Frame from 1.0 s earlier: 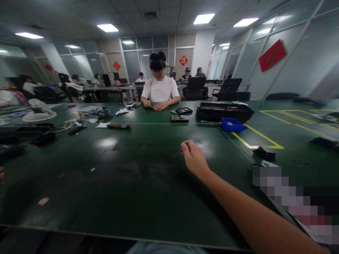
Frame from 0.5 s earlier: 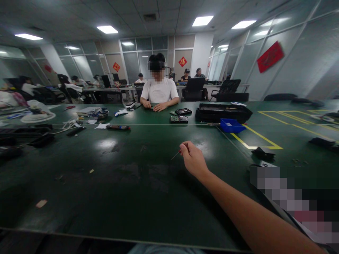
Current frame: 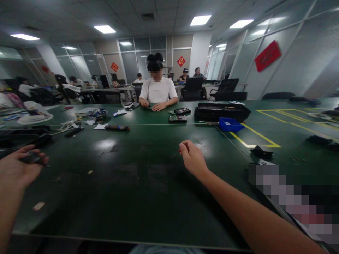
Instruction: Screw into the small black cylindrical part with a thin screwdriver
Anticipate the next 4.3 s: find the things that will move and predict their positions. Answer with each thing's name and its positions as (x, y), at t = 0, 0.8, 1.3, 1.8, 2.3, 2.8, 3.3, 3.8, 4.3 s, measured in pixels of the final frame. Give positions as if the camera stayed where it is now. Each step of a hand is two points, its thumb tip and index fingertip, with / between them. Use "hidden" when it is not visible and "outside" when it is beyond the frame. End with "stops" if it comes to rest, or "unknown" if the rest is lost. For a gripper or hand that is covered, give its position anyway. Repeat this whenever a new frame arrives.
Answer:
right hand: (181, 144)/(179, 148) (181, 144)/(180, 147) (178, 145)/(180, 151) (182, 144)/(180, 143) (182, 144)/(179, 144) (179, 145)/(180, 149) (179, 148)/(176, 149) (187, 139)/(183, 144) (190, 138)/(187, 142)

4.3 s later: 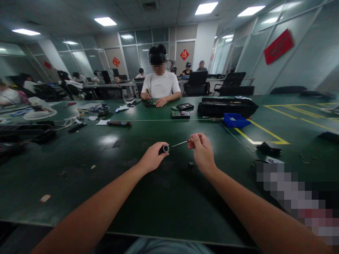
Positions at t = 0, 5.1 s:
left hand: (168, 153)/(170, 145) (42, 150)/(44, 143)

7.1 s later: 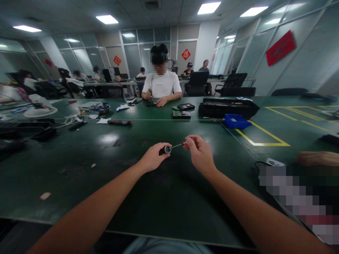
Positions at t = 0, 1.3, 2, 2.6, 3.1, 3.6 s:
black cylindrical part with silver rim: (165, 150) (165, 149) (166, 150) (170, 159) (176, 177) (146, 136)
small round metal cap: hidden hidden (180, 169) (180, 169) (181, 181) hidden
left hand: (169, 155)/(172, 146) (169, 154)/(172, 146) (170, 155)/(172, 147) (177, 163)/(178, 160) (181, 186)/(182, 179) (149, 129)/(152, 124)

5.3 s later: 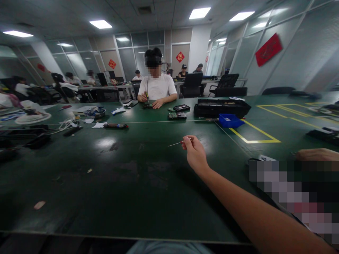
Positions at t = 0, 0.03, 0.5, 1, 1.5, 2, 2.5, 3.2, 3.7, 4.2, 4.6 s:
thin red-handled screwdriver: (179, 143) (178, 143) (179, 143) (178, 143) (178, 143) (176, 152) (175, 145) (175, 144) (175, 145) (173, 147) (171, 148)
black cylindrical part with silver rim: hidden hidden hidden (71, 141) (157, 147) (163, 153) (161, 150) stops
right hand: (186, 137)/(183, 139) (186, 137)/(183, 139) (185, 137)/(183, 139) (186, 137)/(183, 139) (186, 137)/(183, 139) (179, 140)/(179, 146) (182, 139)/(180, 140) (183, 139)/(180, 140) (183, 138)/(181, 140) (177, 142)/(180, 149) (173, 146)/(179, 151)

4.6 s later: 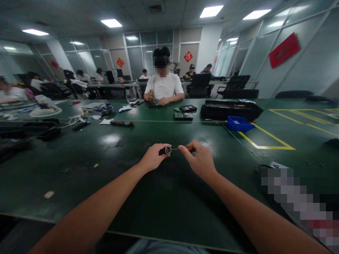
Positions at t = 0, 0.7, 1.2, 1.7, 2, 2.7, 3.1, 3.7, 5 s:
right hand: (181, 146)/(186, 152) (181, 149)/(178, 142) (181, 150)/(177, 145) (189, 139)/(186, 142) (192, 138)/(189, 142) (183, 143)/(189, 154) (183, 146)/(181, 144) (192, 138)/(188, 142) (182, 146)/(181, 147)

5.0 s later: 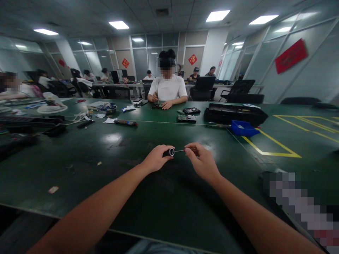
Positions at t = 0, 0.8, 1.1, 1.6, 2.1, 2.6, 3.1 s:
right hand: (186, 148)/(185, 149) (191, 144)/(188, 146) (192, 143)/(189, 145) (198, 141)/(194, 145) (193, 142)/(190, 145) (188, 146)/(189, 151) (195, 143)/(192, 143)

